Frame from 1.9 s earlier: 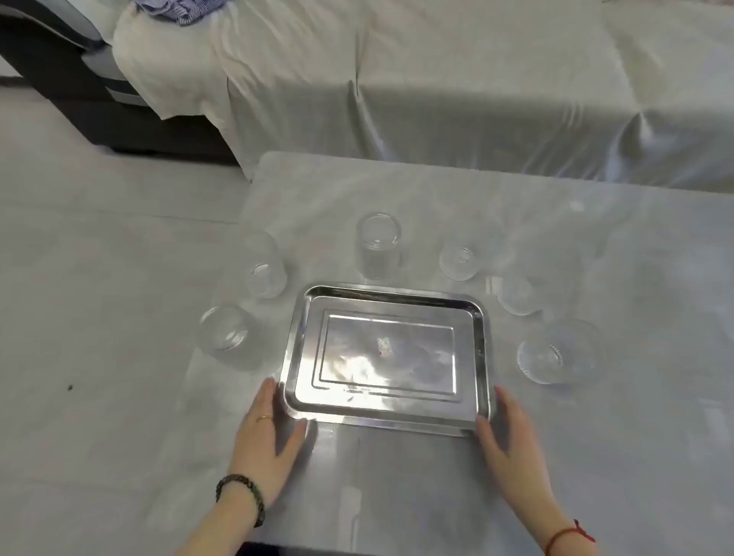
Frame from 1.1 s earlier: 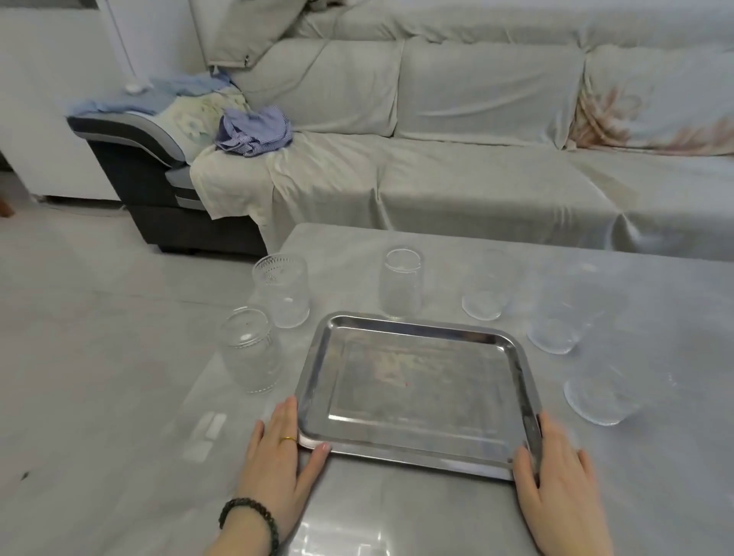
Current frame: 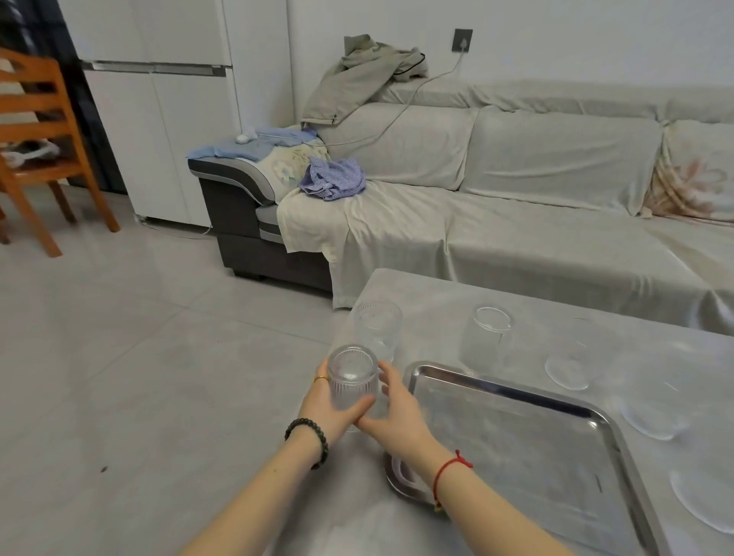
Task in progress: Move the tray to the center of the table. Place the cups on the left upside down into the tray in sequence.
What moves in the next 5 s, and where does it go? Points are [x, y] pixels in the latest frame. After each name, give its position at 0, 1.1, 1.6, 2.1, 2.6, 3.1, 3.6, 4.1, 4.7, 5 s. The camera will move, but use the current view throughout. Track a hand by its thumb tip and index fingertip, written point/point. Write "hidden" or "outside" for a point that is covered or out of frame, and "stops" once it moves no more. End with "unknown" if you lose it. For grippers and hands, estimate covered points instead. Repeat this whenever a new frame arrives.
ribbed clear glass cup: [353, 381] [442, 376] stops
ribbed clear glass cup: [376, 327] [376, 327] [376, 327] [376, 327] [376, 328] [385, 386] [537, 433] [518, 411] [503, 396] [502, 398]
left hand: [375, 395]/[343, 353] [468, 398]/[438, 349] [445, 394]/[409, 350] [377, 355]/[344, 327] [393, 344]/[365, 315] [382, 373]/[399, 375] [497, 431]/[478, 452] [525, 427]/[491, 378] [515, 428]/[482, 379] [463, 461]/[425, 397]
right hand: [349, 413]/[367, 358] [428, 410]/[450, 360] [429, 398]/[462, 343] [365, 373]/[396, 334] [369, 348]/[390, 321] [349, 417]/[396, 360] [516, 446]/[562, 397] [494, 416]/[526, 364] [494, 430]/[518, 386] [539, 414]/[536, 374]

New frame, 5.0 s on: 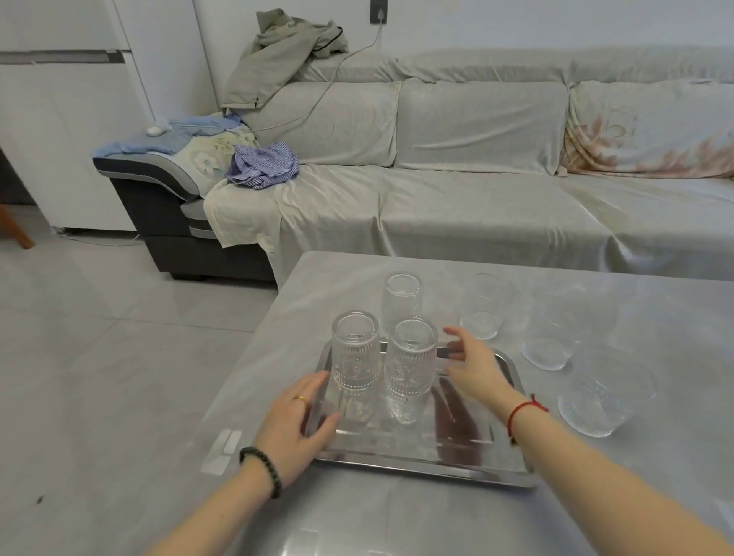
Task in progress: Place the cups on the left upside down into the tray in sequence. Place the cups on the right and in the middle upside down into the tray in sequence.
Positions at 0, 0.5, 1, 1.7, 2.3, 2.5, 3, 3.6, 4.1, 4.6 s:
ribbed clear glass cup: [403, 299] [402, 301] [422, 273] [482, 366] [468, 364] stops
ribbed clear glass cup: [604, 392] [604, 392] [604, 392] [604, 392] [604, 392] [604, 392] [597, 384] [557, 411] [366, 388] [347, 396]
left hand: [355, 417]/[333, 366] [343, 463]/[304, 380] [345, 462]/[306, 379] [341, 467]/[306, 381] [340, 467]/[305, 380] [371, 465]/[361, 391] [666, 410]/[581, 347] [547, 375]/[554, 396] [352, 419]/[351, 359] [354, 411]/[339, 358]
right hand: [443, 365]/[441, 329] [388, 305]/[412, 267] [402, 276]/[432, 248] [459, 371]/[491, 330] [446, 382]/[486, 331] [530, 372]/[569, 334] [585, 409]/[638, 359] [565, 468]/[572, 382] [334, 402]/[373, 345] [318, 408]/[357, 354]

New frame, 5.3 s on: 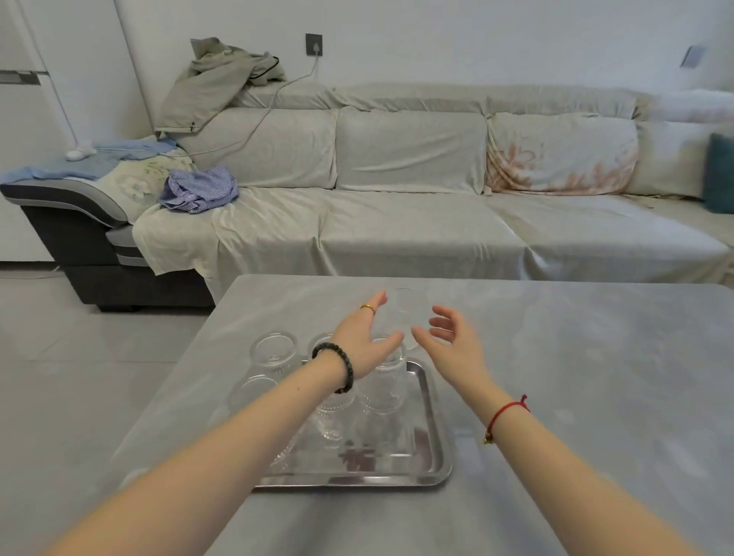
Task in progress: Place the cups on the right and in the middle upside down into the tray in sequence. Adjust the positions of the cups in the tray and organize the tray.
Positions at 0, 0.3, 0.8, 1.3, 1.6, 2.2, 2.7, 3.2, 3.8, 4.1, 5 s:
ribbed clear glass cup: [399, 320] [407, 316] [407, 290] [380, 327] [360, 388] [330, 420] stops
ribbed clear glass cup: [464, 338] [464, 338] [464, 338] [464, 338] [464, 338] [464, 338] [464, 338] [466, 336] [447, 372] [415, 420] [387, 427]
left hand: [403, 330]/[384, 287] [415, 314]/[386, 290] [425, 294]/[390, 273] [358, 307]/[356, 323] [335, 415]/[325, 358] [325, 458]/[311, 390] [235, 458]/[207, 407] [257, 490]/[228, 404] stops
right hand: [411, 326]/[429, 306] [404, 318]/[430, 305] [397, 308]/[420, 280] [364, 351]/[405, 305] [327, 417]/[365, 347] [302, 448]/[343, 389] [419, 380]/[436, 361] [437, 351]/[480, 338] [437, 405]/[448, 357] [404, 435]/[416, 366] [366, 439]/[396, 371]

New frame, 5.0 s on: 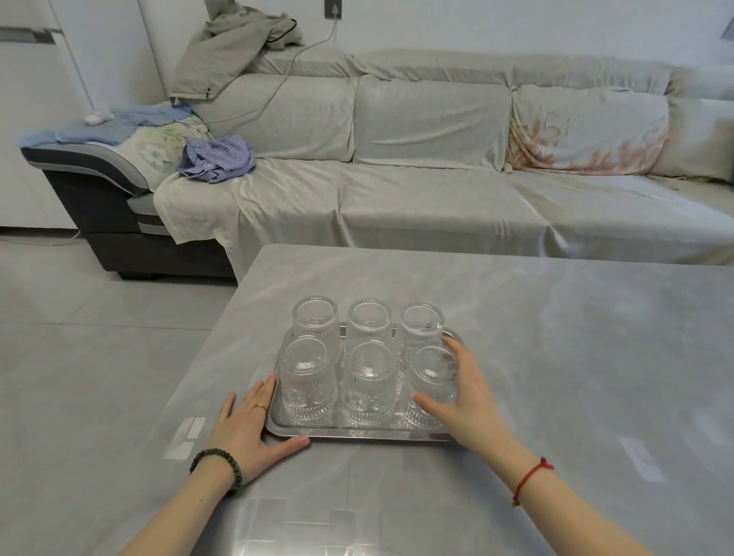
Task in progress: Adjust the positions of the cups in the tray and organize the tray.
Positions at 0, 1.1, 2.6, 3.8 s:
left hand: [310, 438]/[275, 365] [313, 312]/[311, 310] [321, 401]/[303, 360] [307, 415]/[271, 371]
right hand: [410, 396]/[437, 335] [413, 317]/[422, 308] [350, 432]/[374, 383] [463, 423]/[488, 391]

